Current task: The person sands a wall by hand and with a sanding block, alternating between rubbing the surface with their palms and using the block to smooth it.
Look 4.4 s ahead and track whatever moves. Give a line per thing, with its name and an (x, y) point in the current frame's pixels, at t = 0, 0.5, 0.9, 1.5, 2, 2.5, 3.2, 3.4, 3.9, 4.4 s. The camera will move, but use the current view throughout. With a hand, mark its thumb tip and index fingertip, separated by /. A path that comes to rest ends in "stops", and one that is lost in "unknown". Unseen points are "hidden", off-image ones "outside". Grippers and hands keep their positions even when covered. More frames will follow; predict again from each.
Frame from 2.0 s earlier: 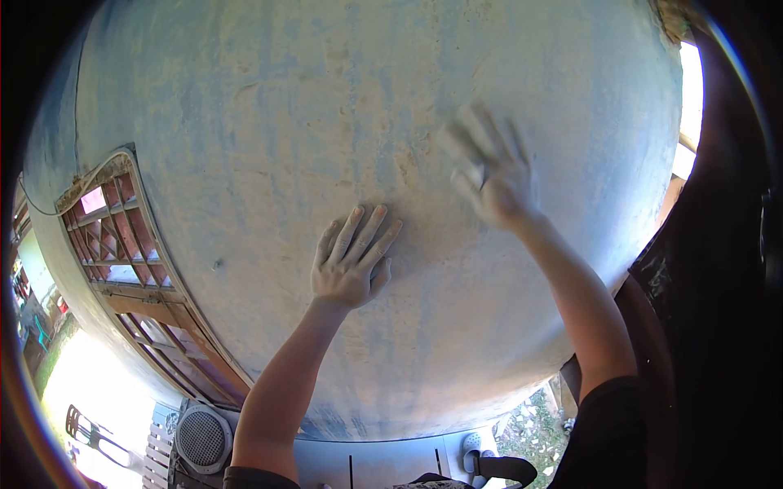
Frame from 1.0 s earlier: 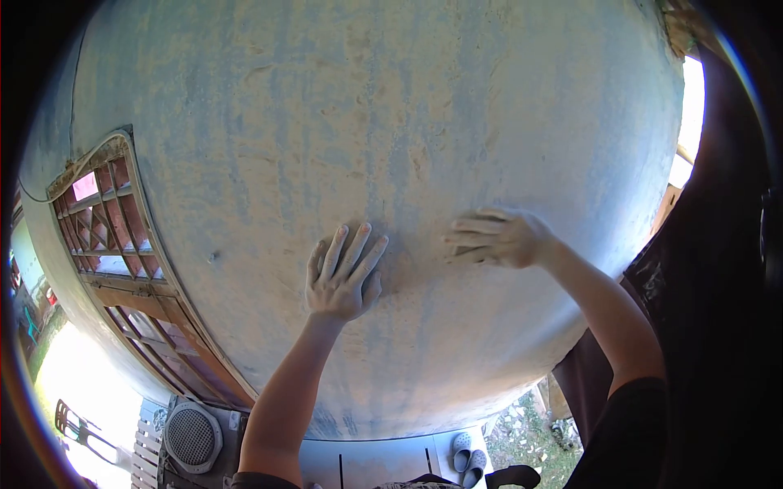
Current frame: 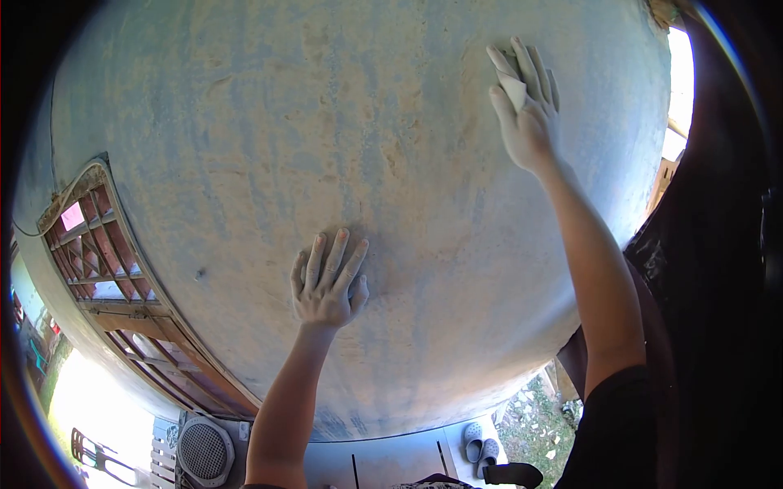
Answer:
folded piece of sandpaper: (511, 81) (481, 159) (428, 223) (367, 268) (268, 321) (277, 267) (287, 273) (285, 264) (283, 256) (283, 256)
left hand: (358, 274)/(361, 241) (358, 275)/(359, 242) (359, 279)/(358, 246) (376, 299)/(361, 270) (284, 317)/(278, 322) (306, 280)/(299, 259) (319, 280)/(313, 259) (315, 271)/(308, 250) (318, 263)/(307, 240) (316, 262)/(306, 242)
right hand: (480, 97)/(480, 57) (466, 175)/(444, 143) (416, 246)/(397, 212) (362, 276)/(369, 268) (341, 218)/(333, 177) (350, 226)/(355, 186) (372, 252)/(396, 218) (372, 256)/(396, 223) stops

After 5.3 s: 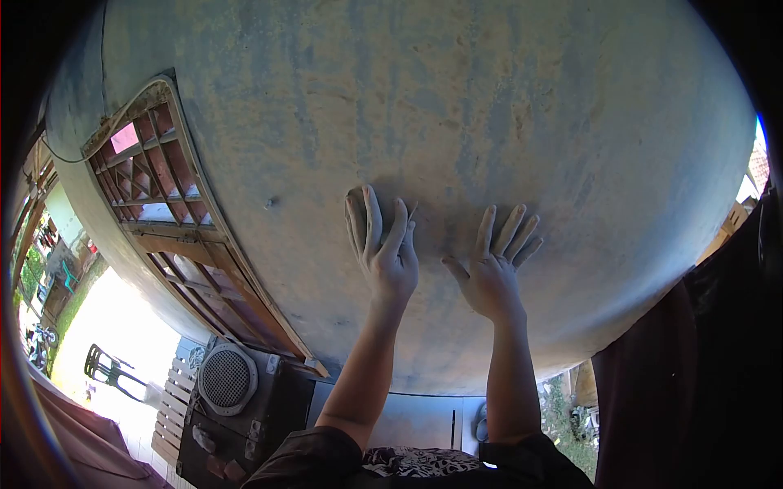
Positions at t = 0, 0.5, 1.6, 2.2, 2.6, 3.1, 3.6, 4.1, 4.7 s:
folded piece of sandpaper: (374, 210) (378, 206) (381, 201) (387, 233) (349, 164) (360, 157) (391, 184) (415, 222) (417, 191)
left hand: (411, 222)/(403, 200) (412, 215)/(405, 190) (412, 211)/(408, 186) (418, 241)/(413, 219) (390, 180)/(379, 154) (402, 179)/(398, 151) (424, 216)/(433, 192) (436, 243)/(441, 224) (440, 225)/(449, 204)

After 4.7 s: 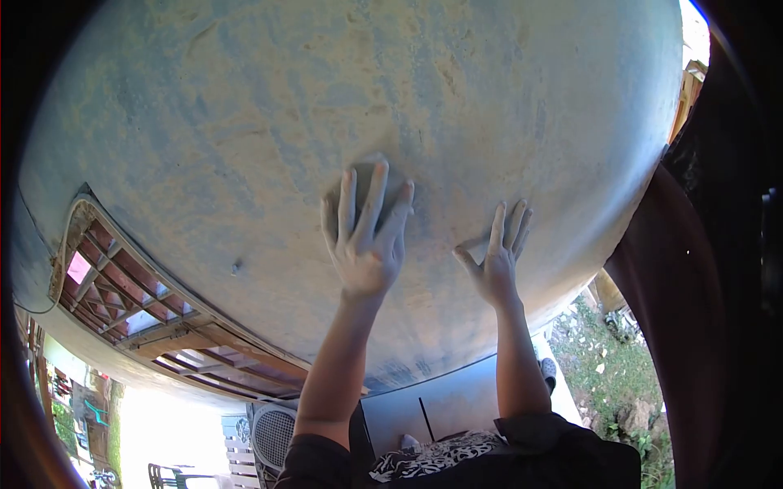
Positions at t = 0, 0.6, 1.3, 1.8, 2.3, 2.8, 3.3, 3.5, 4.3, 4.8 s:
folded piece of sandpaper: (369, 191) (362, 162) (371, 205) (378, 199) (370, 176) (389, 207) (395, 195) (395, 234) (385, 207) (389, 223)
left hand: (407, 214)/(408, 190) (402, 179)/(401, 154) (412, 213)/(404, 190) (415, 202)/(408, 181) (411, 184)/(401, 159) (421, 217)/(422, 197) (426, 207)/(428, 185) (427, 239)/(421, 221) (424, 214)/(421, 192) (424, 229)/(421, 208)

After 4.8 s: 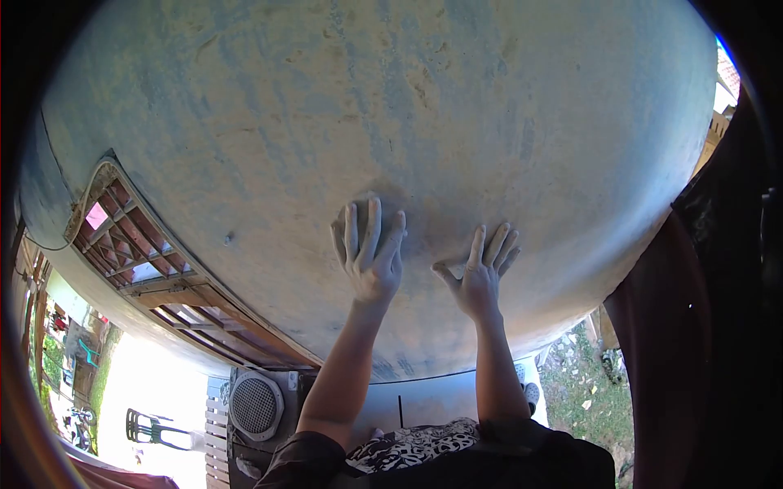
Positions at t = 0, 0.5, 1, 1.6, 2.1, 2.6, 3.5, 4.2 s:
folded piece of sandpaper: (366, 222) (366, 224) (389, 262) (383, 283) (411, 214) (420, 213) (413, 207) (413, 203)
left hand: (399, 233)/(398, 213) (396, 237)/(397, 219) (410, 281)/(412, 264) (368, 275)/(373, 262) (364, 273)/(296, 238) (379, 273)/(301, 239) (376, 275)/(302, 240) (382, 276)/(309, 248)

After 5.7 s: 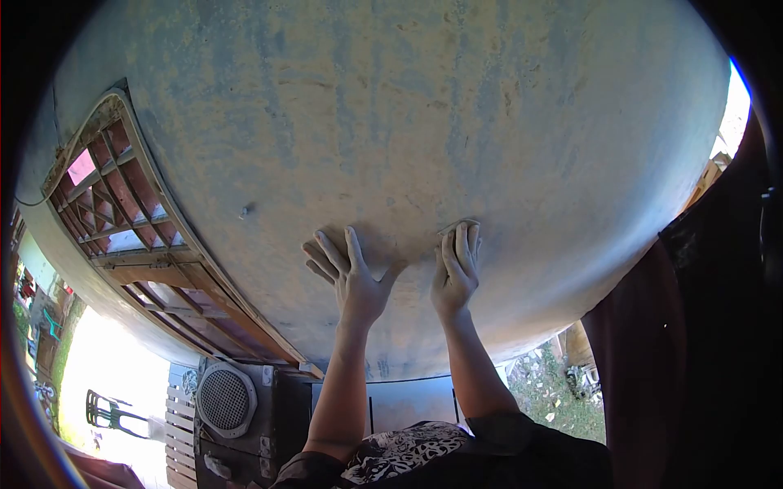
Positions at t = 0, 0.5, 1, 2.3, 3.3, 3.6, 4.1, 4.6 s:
folded piece of sandpaper: (458, 237) (460, 246) (465, 237) (448, 198) (456, 242) (452, 205) (450, 195) (442, 188)
left hand: (404, 264)/(342, 227) (392, 270)/(348, 236) (376, 278)/(350, 242) (363, 290)/(353, 248) (359, 291)/(347, 248) (376, 290)/(349, 247) (395, 286)/(342, 247) (392, 286)/(342, 248)
right hand: (437, 244)/(442, 228) (442, 249)/(446, 235) (447, 250)/(452, 233) (426, 217)/(427, 196) (437, 251)/(443, 237) (436, 228)/(434, 209) (432, 220)/(432, 197) (424, 214)/(420, 191)

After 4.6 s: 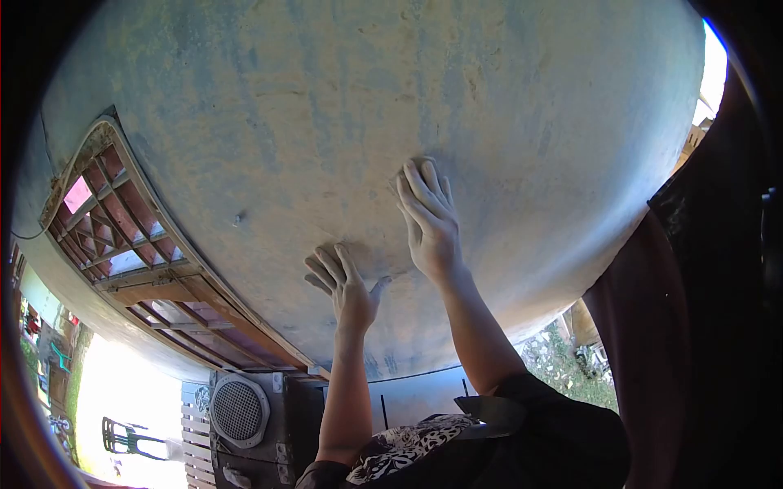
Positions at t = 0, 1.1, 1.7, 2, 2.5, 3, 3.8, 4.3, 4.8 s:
folded piece of sandpaper: (420, 177) (426, 197) (423, 195) (438, 227) (415, 91) (475, 176) (546, 133) (522, 185) (450, 170)
left hand: (386, 278)/(333, 246) (387, 280)/(333, 250) (389, 279)/(333, 250) (388, 278)/(334, 248) (386, 284)/(340, 250) (384, 261)/(337, 217) (372, 217)/(335, 191) (358, 208)/(340, 169) unknown
right hand: (405, 204)/(399, 183) (413, 220)/(409, 200) (417, 219)/(408, 197) (424, 245)/(418, 225) (403, 131)/(383, 106) (460, 196)/(458, 174) (530, 123)/(550, 100) (488, 192)/(501, 170) (420, 192)/(424, 167)

